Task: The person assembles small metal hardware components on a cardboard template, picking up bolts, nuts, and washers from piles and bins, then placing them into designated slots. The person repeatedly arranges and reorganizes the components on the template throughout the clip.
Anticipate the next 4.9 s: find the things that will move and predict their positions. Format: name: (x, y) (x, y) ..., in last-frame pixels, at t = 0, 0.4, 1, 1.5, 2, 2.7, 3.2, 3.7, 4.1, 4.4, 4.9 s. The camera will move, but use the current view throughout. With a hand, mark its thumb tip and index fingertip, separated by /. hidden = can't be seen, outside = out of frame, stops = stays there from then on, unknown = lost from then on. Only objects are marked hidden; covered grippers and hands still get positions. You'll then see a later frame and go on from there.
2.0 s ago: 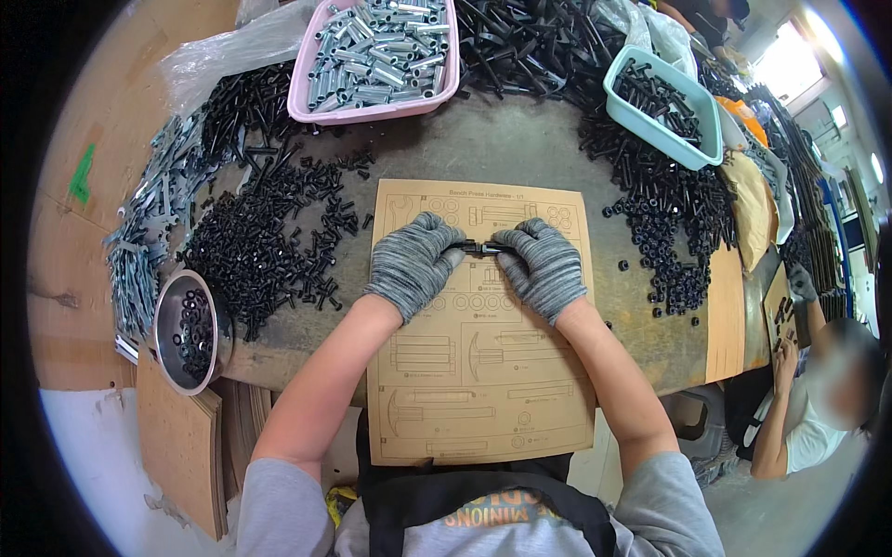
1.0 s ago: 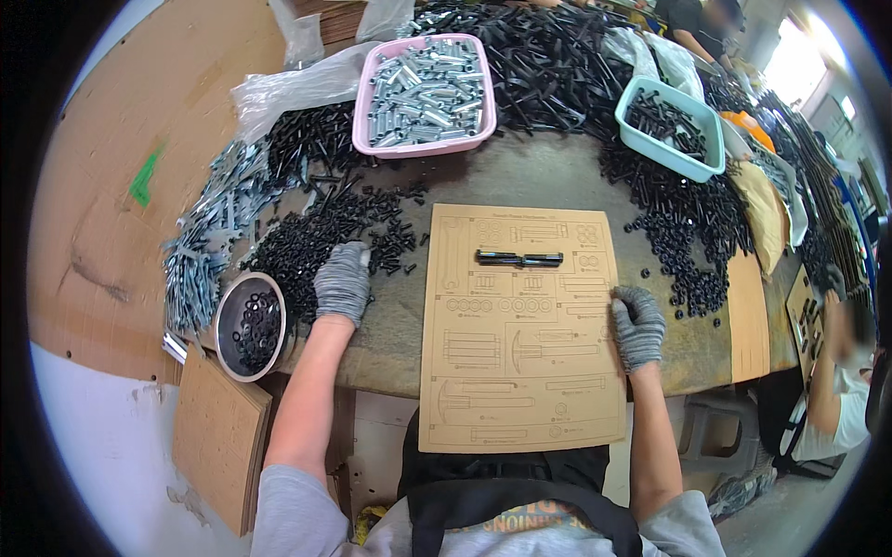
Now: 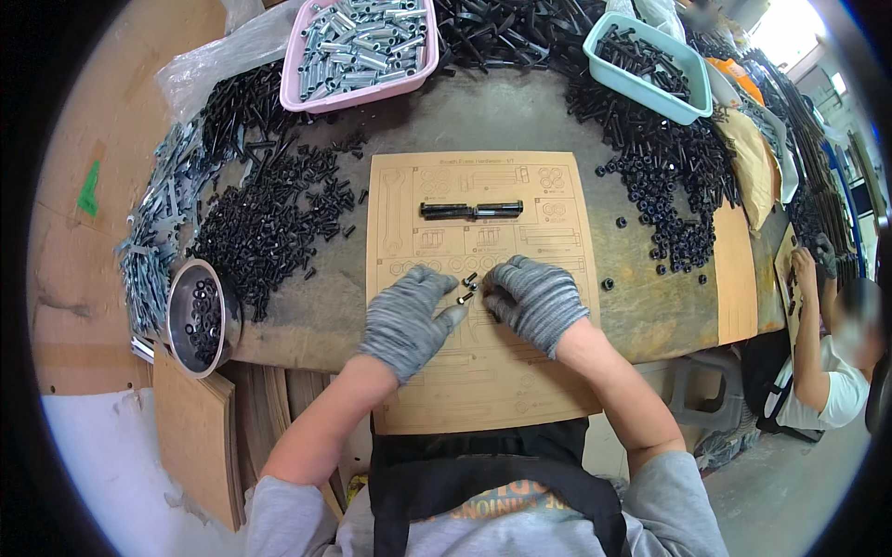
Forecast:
bunch of short black screws: (468, 288) (475, 266) (480, 256) (478, 246) (488, 240) stops
left hand: (455, 304)/(448, 288) (473, 260)/(461, 252) (458, 285)/(450, 278) (471, 255)/(466, 233) (489, 252)/(482, 230) (363, 204)/(357, 190) (416, 244)/(420, 234) (329, 251)/(322, 241) (364, 250)/(353, 246) (423, 263)/(410, 247) (438, 251)/(432, 230)
right hand: (492, 295)/(495, 284) (503, 238)/(505, 232) (475, 290)/(490, 288) (508, 238)/(511, 229) (500, 238)/(501, 229) (496, 316)/(500, 307) (459, 230)/(465, 226) (370, 228)/(363, 225) (418, 201)/(419, 193) (428, 237)/(434, 233) (452, 236)/(459, 234)

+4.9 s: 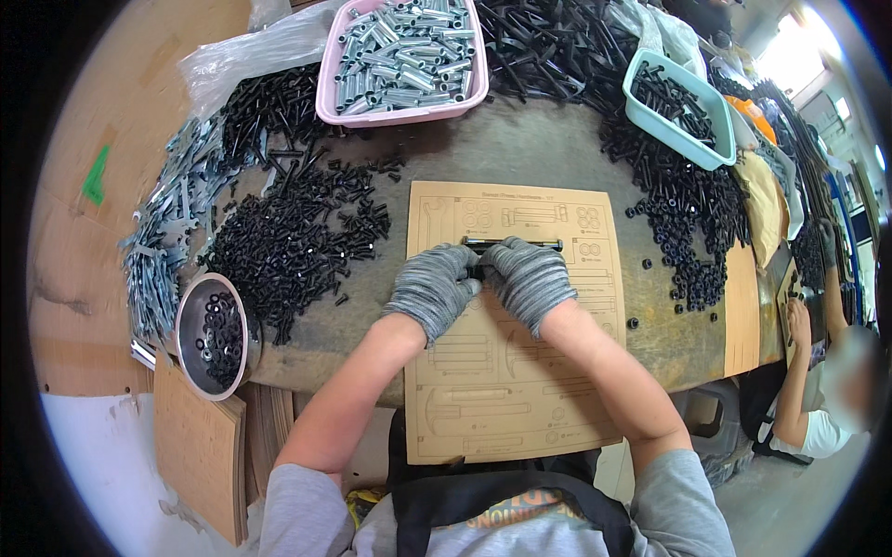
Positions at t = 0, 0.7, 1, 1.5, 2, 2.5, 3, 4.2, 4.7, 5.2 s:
flat silver wrench: hidden hidden hidden hidden hidden hidden (306, 248) (511, 355) (451, 241) (437, 245)
flat silver wrench: hidden hidden hidden hidden hidden hidden (321, 326) (477, 398) hidden hidden
left hand: (474, 283)/(468, 261) (489, 288)/(479, 265) (278, 227)/(277, 213) (191, 234)/(193, 218) (159, 220)/(156, 211) (193, 240)/(193, 229) (284, 220)/(302, 214) (494, 372)/(512, 335) (431, 281)/(423, 255) (444, 282)/(427, 281)
right hand: (488, 268)/(494, 265) (507, 278)/(511, 275) (494, 324)/(492, 319) (441, 355)/(444, 348) (441, 351)/(440, 346) (436, 357)/(437, 353) (345, 267)/(338, 237) (541, 341)/(533, 303) (467, 206)/(458, 196) (448, 215)/(442, 202)

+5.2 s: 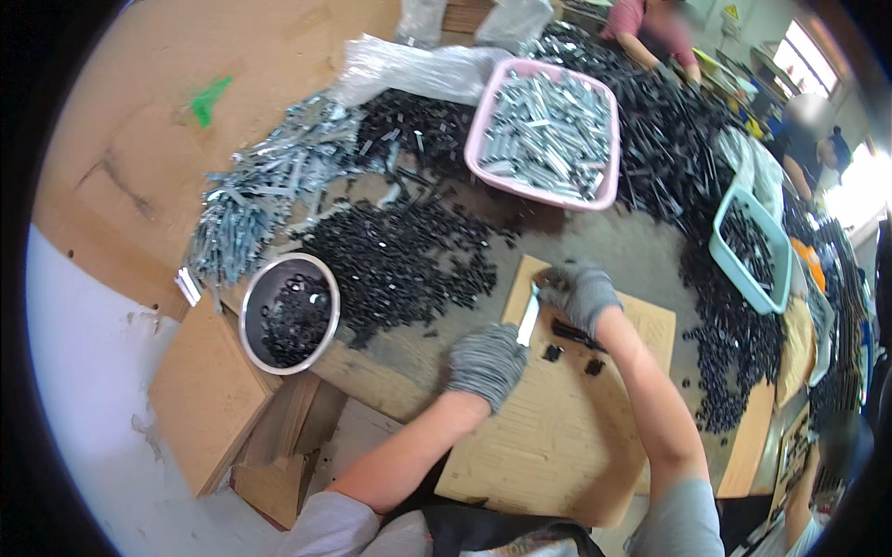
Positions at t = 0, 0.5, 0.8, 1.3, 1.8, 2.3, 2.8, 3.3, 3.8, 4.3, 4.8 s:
long black bolt: hidden hidden hidden hidden (534, 393) (631, 381) (642, 378) stops
long black bolt: hidden hidden hidden hidden (575, 425) (633, 400) (636, 385) stops
long black bolt: hidden hidden hidden hidden hidden (590, 456) (590, 456) (590, 456) (590, 456) (629, 405) (633, 405)
left hand: (523, 348)/(508, 341) (407, 189)/(414, 181) (412, 190)/(424, 175) (373, 193)/(365, 178) (518, 401)/(512, 385) (617, 385)/(604, 370) (618, 382)/(620, 366) (578, 366)/(574, 353) (573, 372)/(567, 356) (606, 404)/(606, 385) (577, 371)/(579, 360)
right hand: (544, 292)/(542, 278) (504, 241)/(495, 221) (450, 201)/(439, 189) (435, 184)/(431, 175) (580, 438)/(580, 427) (632, 407)/(641, 401) (646, 396)/(654, 386) (616, 385)/(614, 376) (623, 406)/(627, 395) (641, 416)/(646, 406) (606, 433)/(616, 410)

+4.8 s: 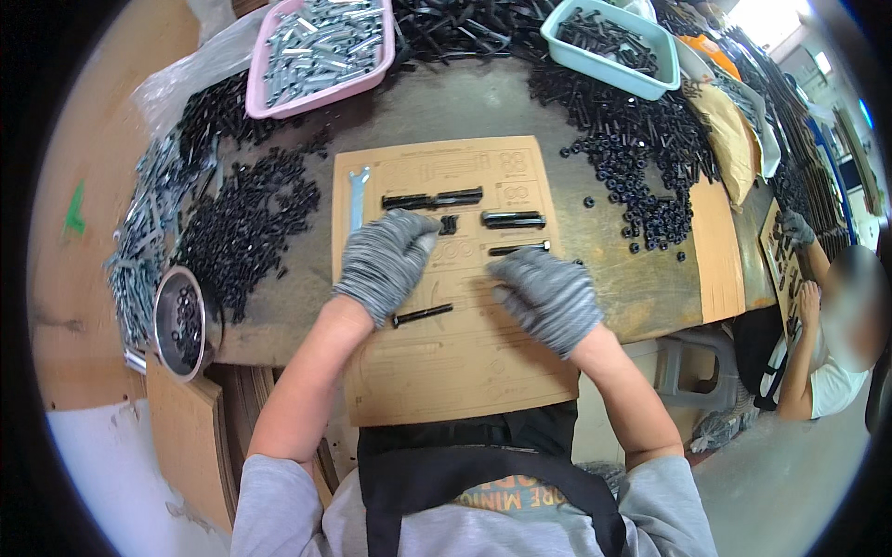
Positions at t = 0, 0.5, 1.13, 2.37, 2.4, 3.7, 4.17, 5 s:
long black bolt: (422, 315) (426, 401) stops
silver metal sleeve: hidden hidden hidden (475, 269) (483, 279) stops
left hand: (429, 240)/(430, 228) (409, 417)/(403, 391) (354, 354)/(337, 321) (318, 250)/(319, 250) (317, 250)/(319, 250) (323, 263)/(327, 264) (323, 265)/(325, 265) (337, 256)/(340, 245)
right hand: (497, 292)/(497, 263) (453, 406)/(444, 391) (549, 330)/(577, 288) (494, 261)/(498, 253) (501, 278)/(505, 269) (486, 53)/(498, 30) (444, 52)/(458, 52) (533, 272)/(536, 256)

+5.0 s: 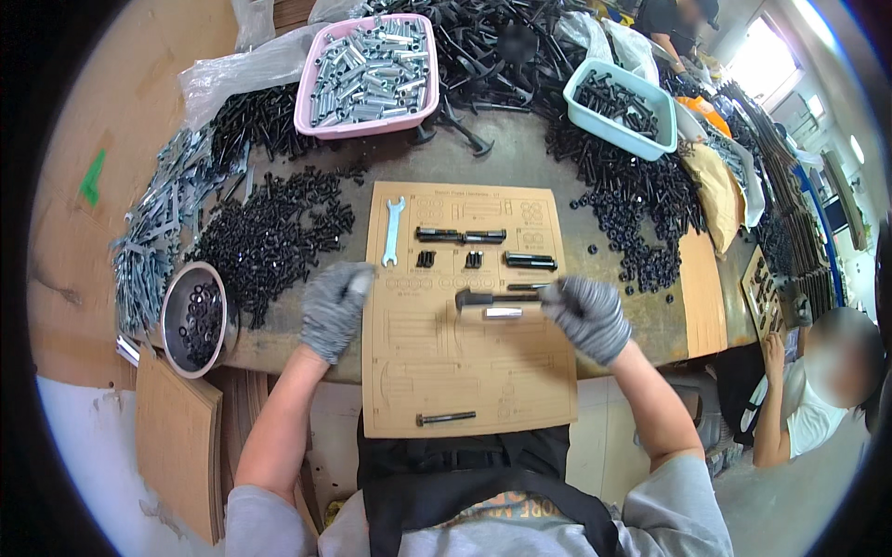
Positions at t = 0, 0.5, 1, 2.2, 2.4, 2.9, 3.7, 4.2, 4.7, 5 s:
black T-handle pin: (499, 298) (539, 327) (494, 331) stops
black T-handle pin: (499, 298) (490, 332) (438, 386) (425, 384) stops
bunch of black washers: hidden hidden hidden hidden hidden (196, 319) (429, 209) stops
left hand: (368, 278)/(369, 269) (484, 363)/(470, 313) (400, 376)/(404, 366) (202, 314)/(195, 297) (222, 333)/(209, 318) (199, 313)/(201, 304) (420, 210)/(434, 196) (411, 211)/(418, 200) (420, 214)/(422, 203) (422, 216)/(424, 206)
right hand: (544, 306)/(548, 292) (527, 347)/(521, 337) (472, 394)/(471, 374) (580, 316)/(580, 304) (575, 304)/(572, 296) (614, 314)/(610, 307) (494, 225)/(490, 218) (453, 221)/(450, 214) (439, 221)/(455, 219) (433, 219)/(448, 215)

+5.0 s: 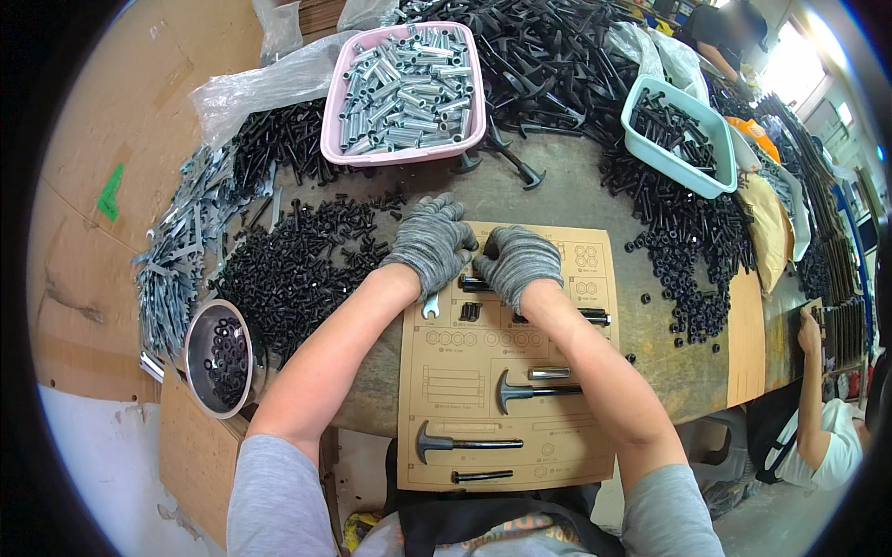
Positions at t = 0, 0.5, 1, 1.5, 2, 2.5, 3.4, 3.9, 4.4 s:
handful of silver metal tubes: hidden hidden hidden hidden hidden hidden (762, 204) (781, 148) (679, 154)
left hand: (466, 256)/(467, 243) (466, 257)/(464, 246) (408, 227)/(409, 216) (416, 218)/(416, 210) (425, 217)/(418, 203) (401, 211)/(388, 222) (388, 216)/(377, 224) (393, 221)/(380, 229) (421, 214)/(406, 218)
right hand: (477, 259)/(493, 253) (484, 256)/(488, 248) (629, 338)/(629, 334) (599, 470)/(604, 455) (603, 466)/(608, 456) (785, 195)/(784, 193) (763, 198)/(777, 195) (795, 140)/(788, 137) (678, 113)/(682, 105)

